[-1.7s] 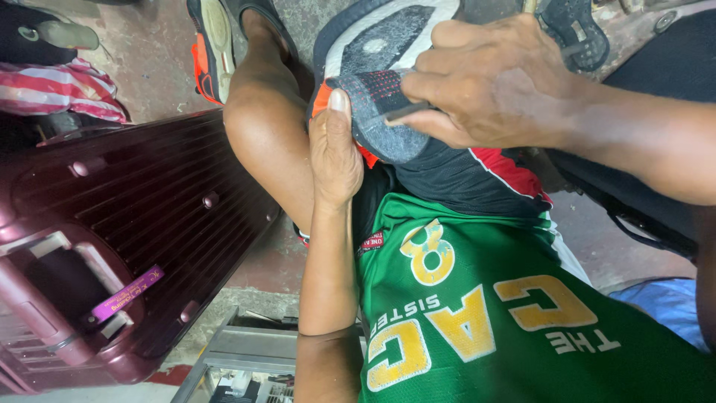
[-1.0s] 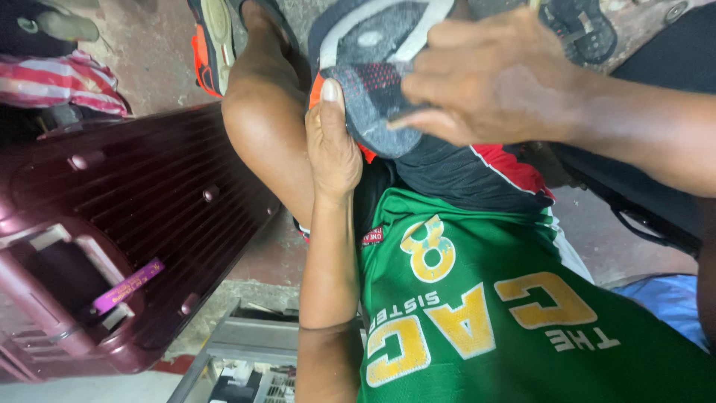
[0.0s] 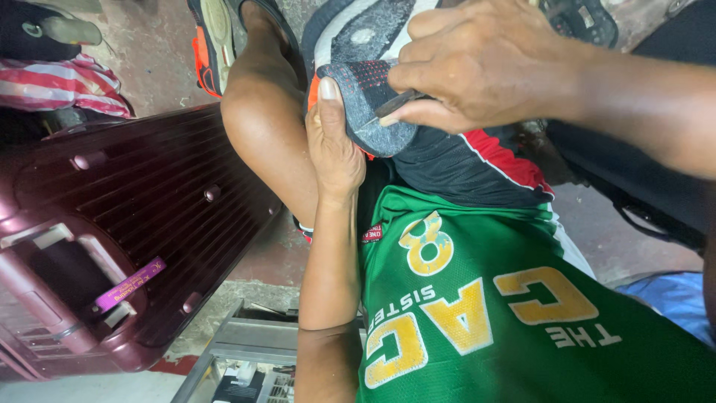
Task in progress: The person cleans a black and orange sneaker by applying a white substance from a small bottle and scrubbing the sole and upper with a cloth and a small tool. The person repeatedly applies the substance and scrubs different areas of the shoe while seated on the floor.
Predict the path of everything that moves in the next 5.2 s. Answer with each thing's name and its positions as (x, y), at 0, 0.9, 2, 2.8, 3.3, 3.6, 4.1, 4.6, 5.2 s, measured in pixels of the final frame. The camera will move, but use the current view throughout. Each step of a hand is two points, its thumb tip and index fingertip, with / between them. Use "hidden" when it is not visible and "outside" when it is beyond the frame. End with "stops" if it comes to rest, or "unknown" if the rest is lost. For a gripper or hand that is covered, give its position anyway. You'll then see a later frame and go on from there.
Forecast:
metal scissors: (394, 106) (389, 105) (397, 117) (399, 113) (402, 111) (399, 102) (387, 113) (391, 120) (389, 122)
left hand: (330, 94)/(346, 68) (332, 93)/(340, 65) (338, 85)/(361, 92) (310, 95)/(341, 65) (306, 90)/(342, 61) (307, 92)/(343, 68) (303, 91)/(339, 74) (319, 81)/(361, 79) (317, 92)/(337, 67)

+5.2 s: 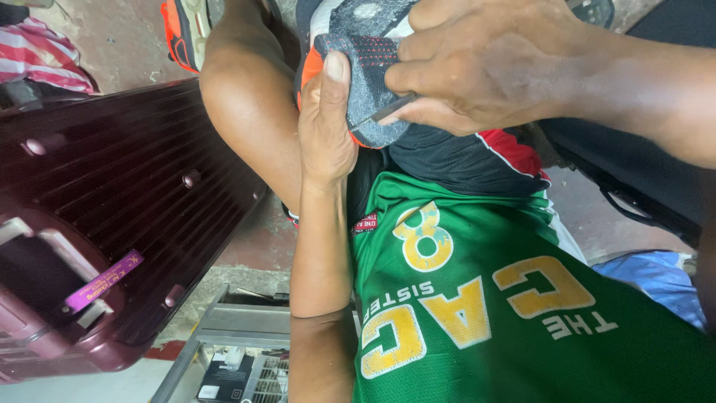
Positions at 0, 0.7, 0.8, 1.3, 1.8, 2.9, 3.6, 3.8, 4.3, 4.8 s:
black and orange sneaker with loose sole: (360, 50) (358, 51) (356, 54) (360, 47) (363, 40) (325, 21) outside outside (312, 34) (313, 25)
metal scissors: (390, 109) (386, 100) (383, 104) (398, 130) (405, 130) (454, 77) (436, 60) (421, 75) (426, 33) (426, 63)
left hand: (311, 74)/(332, 47) (330, 68)/(366, 67) (336, 68)/(374, 78) (314, 51)/(355, 32) (327, 58)/(358, 42) (349, 51)/(353, 28) (341, 23)/(341, 6) (344, 23)/(343, 4) (370, 88)/(345, 56) (368, 94)/(356, 70)
right hand: (408, 126)/(417, 86) (399, 121)/(421, 82) (398, 124)/(415, 84) (425, 135)/(412, 103) (430, 136)/(436, 100) (446, 95)/(451, 66) (439, 79)/(458, 53) (430, 96)/(439, 56) (434, 60)/(446, 26) (432, 80)/(433, 52)

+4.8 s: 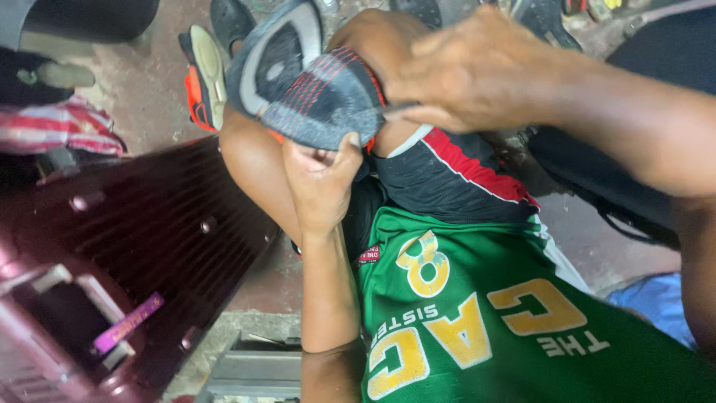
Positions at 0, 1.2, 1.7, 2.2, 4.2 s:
black and orange sneaker with loose sole: (304, 84) (297, 72) (300, 75) (300, 72) (314, 56)
metal scissors: (401, 107) (419, 86) (428, 77) (428, 80) outside
left hand: (356, 135)/(343, 116) (355, 123)/(334, 103) (364, 118)/(337, 99) (364, 115)/(341, 96) (359, 107)/(347, 82)
right hand: (408, 121)/(406, 98) (413, 120)/(407, 96) (421, 91)/(430, 72) (430, 108)/(420, 84) (486, 11)/(494, 25)

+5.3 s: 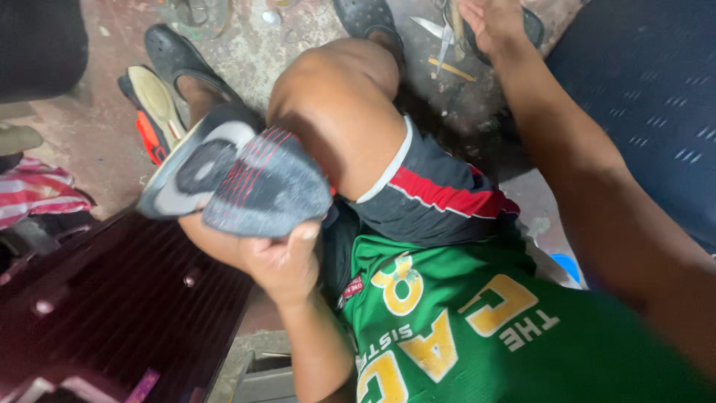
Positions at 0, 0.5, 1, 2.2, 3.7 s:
black and orange sneaker with loose sole: (241, 177) (277, 119) (242, 97) (261, 98) (222, 102)
small white cloth wad: hidden (274, 261) (201, 260) (295, 221) hidden
left hand: (314, 221)/(273, 181) (337, 220)/(314, 205) (318, 217)/(304, 210) (314, 204)/(288, 192) (323, 213)/(308, 193)

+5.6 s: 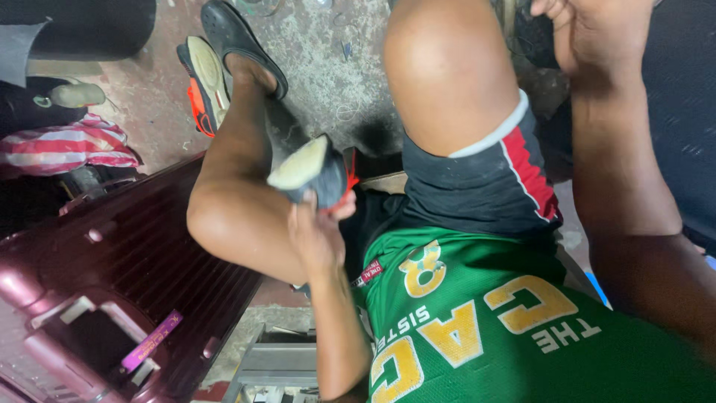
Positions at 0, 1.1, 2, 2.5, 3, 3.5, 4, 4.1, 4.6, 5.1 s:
black and orange sneaker with loose sole: (315, 174) (373, 43) stops
small white cloth wad: hidden (456, 14) (443, 4) (441, 1) (434, 9) (423, 9) (417, 17) (416, 20) (450, 12) (471, 24)
small translucent bottle: hidden (335, 28) (361, 32) (420, 22) (421, 26) (412, 28) (407, 39) (404, 46) (328, 31) (312, 24)
left hand: (310, 196)/(320, 187) (336, 78)/(323, 82) (367, 21)/(359, 17) (433, 15)/(420, 7) (437, 16)/(420, 13) (423, 15)/(415, 23) (415, 27)/(410, 35) (411, 35)/(407, 40) (342, 34)/(327, 22) (366, 45)/(359, 67)

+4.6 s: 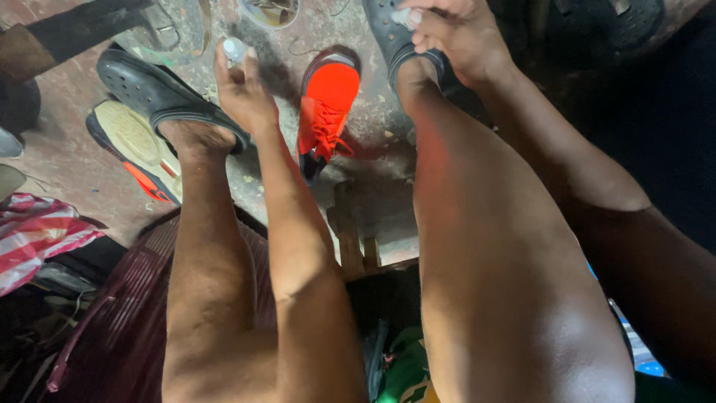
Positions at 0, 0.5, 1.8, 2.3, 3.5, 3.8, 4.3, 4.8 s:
black and orange sneaker with loose sole: (327, 110) (327, 110) outside outside outside outside outside outside
small white cloth wad: (406, 17) (444, 29) outside outside outside outside outside outside
small translucent bottle: (234, 50) (204, 51) stops
left hand: (253, 57)/(225, 46) (295, 64)/(297, 85) outside outside outside outside outside outside
right hand: (413, 18)/(403, 13) (451, 25)/(443, 23) outside outside outside outside outside outside

